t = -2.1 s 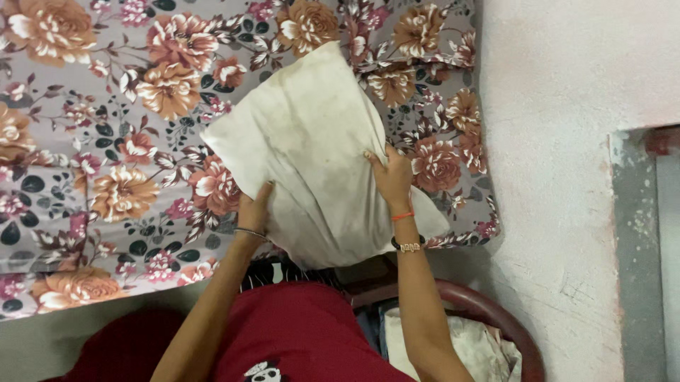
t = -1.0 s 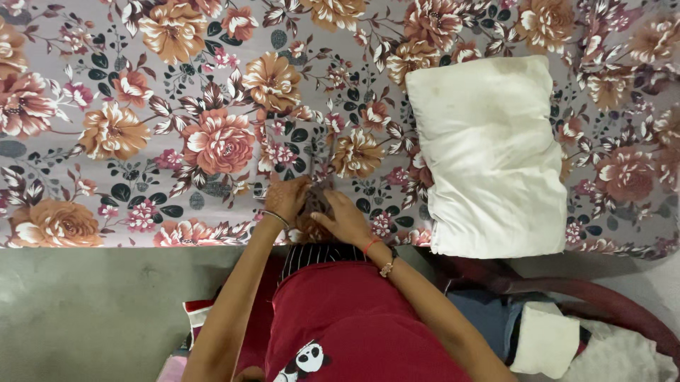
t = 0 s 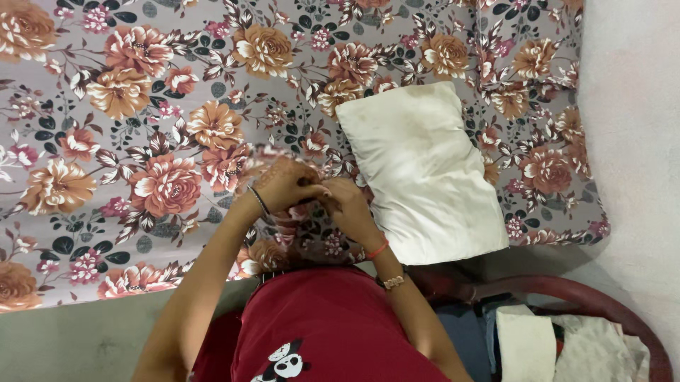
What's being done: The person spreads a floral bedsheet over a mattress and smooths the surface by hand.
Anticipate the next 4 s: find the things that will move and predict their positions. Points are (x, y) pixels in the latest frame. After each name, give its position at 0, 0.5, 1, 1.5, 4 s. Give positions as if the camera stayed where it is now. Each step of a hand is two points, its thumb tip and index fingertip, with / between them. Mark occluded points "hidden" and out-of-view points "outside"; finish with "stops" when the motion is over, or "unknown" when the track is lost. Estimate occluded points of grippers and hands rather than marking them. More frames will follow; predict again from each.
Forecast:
floral pillowcase: (303, 212) (309, 213) (297, 200) (279, 180) (213, 10)
left hand: (322, 190)/(312, 183) (323, 183)/(318, 167) (229, 146)/(230, 142) (180, 132)/(179, 124) (206, 74)/(210, 88)
right hand: (321, 196)/(322, 184) (324, 189)/(326, 171) (349, 162)/(337, 153) (344, 159)/(336, 155) unknown

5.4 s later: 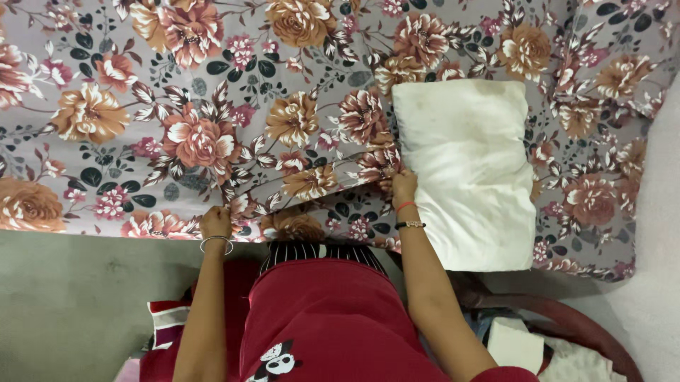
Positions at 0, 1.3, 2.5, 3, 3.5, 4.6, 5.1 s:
white pillow: (466, 173) (484, 164) (496, 170) (420, 217) (344, 240) (364, 221) (354, 204)
floral pillowcase: (297, 122) (340, 135) (321, 122) (305, 105) (295, 96) (298, 90) (300, 67)
left hand: (225, 206)/(226, 212) (425, 188)/(412, 173) (379, 181)/(369, 175) (270, 176)/(268, 166) (251, 139)/(249, 135) (253, 163)/(244, 142) (258, 137)/(246, 118)
right hand: (388, 169)/(389, 171) (533, 170)/(570, 156) (481, 186)/(499, 170) (434, 243)/(435, 220) (355, 265)/(357, 242) (357, 221)/(365, 212) (343, 212)/(352, 202)

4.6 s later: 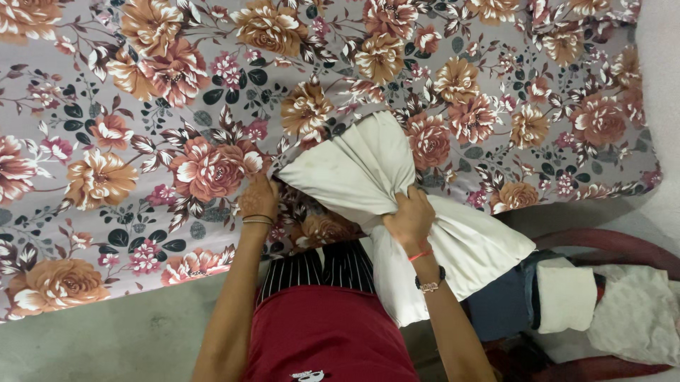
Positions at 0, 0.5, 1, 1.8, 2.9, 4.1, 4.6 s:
white pillow: (398, 210) (385, 196) (387, 196) (394, 199) (389, 195) (409, 214) (397, 207)
floral pillowcase: (297, 101) (296, 78) (295, 88) (306, 90) (282, 70) (332, 88) (297, 82)
left hand: (274, 183)/(260, 166) (275, 157)/(259, 142) (291, 181)/(270, 171) (338, 178)/(342, 151) (377, 80)/(371, 78) (406, 162)/(403, 156) (388, 115)/(390, 104)
right hand: (390, 212)/(395, 201) (375, 207)/(382, 194) (378, 203)/(386, 193) (377, 201)/(383, 189) (359, 222)/(363, 206) (372, 221)/(378, 207) (363, 233)/(365, 213)

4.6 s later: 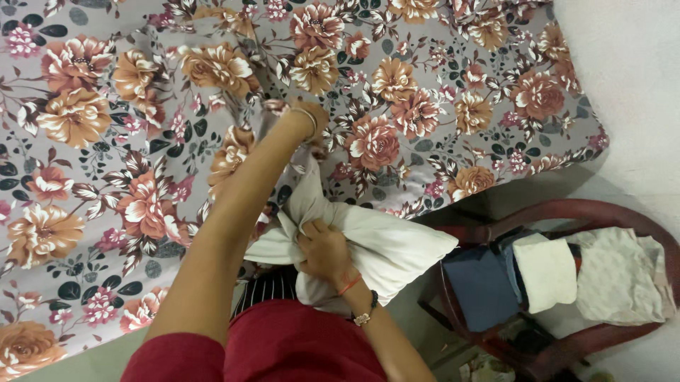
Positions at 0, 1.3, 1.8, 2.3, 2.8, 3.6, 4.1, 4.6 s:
white pillow: (331, 228) (333, 228) (352, 247) (363, 244) (370, 253) (358, 239) (358, 226) (327, 237)
floral pillowcase: (218, 122) (261, 123) (263, 140) (266, 131) (286, 141) (346, 129) (285, 119) (257, 150)
left hand: (316, 138)/(318, 127) (256, 192)/(242, 184) (319, 266)/(294, 257) (332, 197)/(323, 176) (344, 228)/(345, 216) (281, 251)/(281, 240) (288, 250)/(286, 242) (238, 271)/(234, 273)
right hand: (302, 261)/(300, 240) (317, 208)/(331, 204) (325, 207)/(331, 200) (320, 208)/(329, 202) (337, 219)/(341, 208) (358, 193)/(358, 186) (309, 163)/(312, 156) (324, 226)/(326, 214)

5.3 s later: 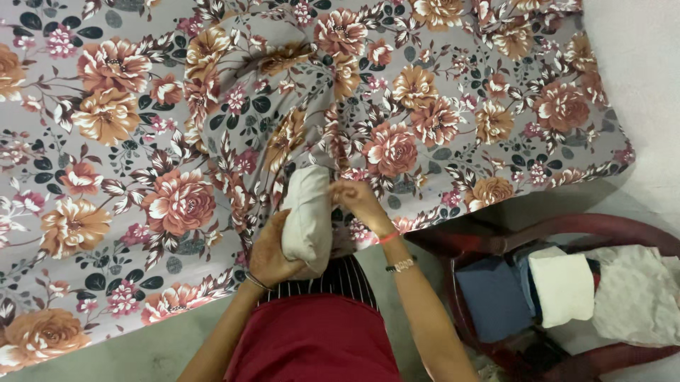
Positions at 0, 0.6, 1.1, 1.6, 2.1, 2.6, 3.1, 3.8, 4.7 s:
white pillow: (308, 218) (324, 220) (345, 224) (348, 218) (358, 209) (347, 234) (365, 227) (328, 232) (370, 221)
floral pillowcase: (271, 133) (281, 129) (287, 132) (282, 135) (285, 135) (277, 147) (288, 136) (286, 131) (297, 141)
left hand: (310, 258)/(287, 207) (363, 250)/(354, 197) (305, 228)/(292, 205) (267, 250)/(261, 241) (280, 262)/(279, 249) (266, 277)/(271, 275) (367, 194)/(379, 177) (372, 186)/(374, 182) (326, 233)/(323, 228)
right hand: (338, 208)/(324, 192) (368, 186)/(360, 178) (392, 214)/(392, 202) (298, 261)/(289, 239) (299, 218)/(297, 211) (311, 277)/(300, 259) (391, 222)/(389, 212) (342, 226)/(349, 213) (341, 237)/(339, 232)

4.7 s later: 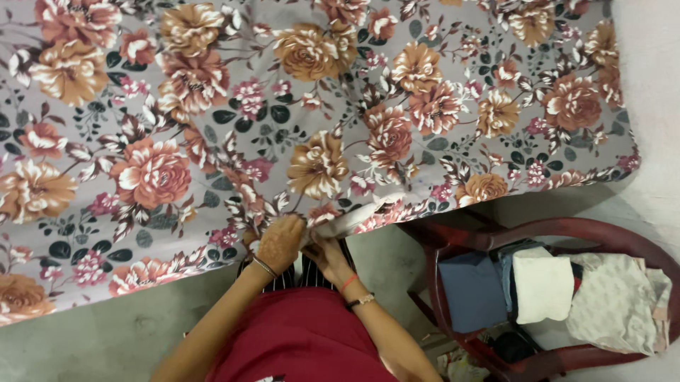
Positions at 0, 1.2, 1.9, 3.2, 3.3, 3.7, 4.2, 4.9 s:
floral pillowcase: (276, 127) (267, 138) (267, 119) (287, 127) (279, 128) (263, 137) (247, 161) (205, 118)
left hand: (299, 233)/(296, 227) (289, 249)/(284, 244) (364, 184)/(364, 181) (270, 237)/(268, 233) (263, 254)/(264, 254) (231, 260)/(228, 259) (215, 242)/(200, 237) (186, 195)/(222, 195)
right hand: (318, 235)/(317, 228) (338, 223)/(341, 214) (313, 204)/(322, 191) (328, 186)/(320, 179) (321, 177)/(313, 170) (325, 221)/(317, 217) (349, 172)/(345, 164) (233, 164)/(252, 171)

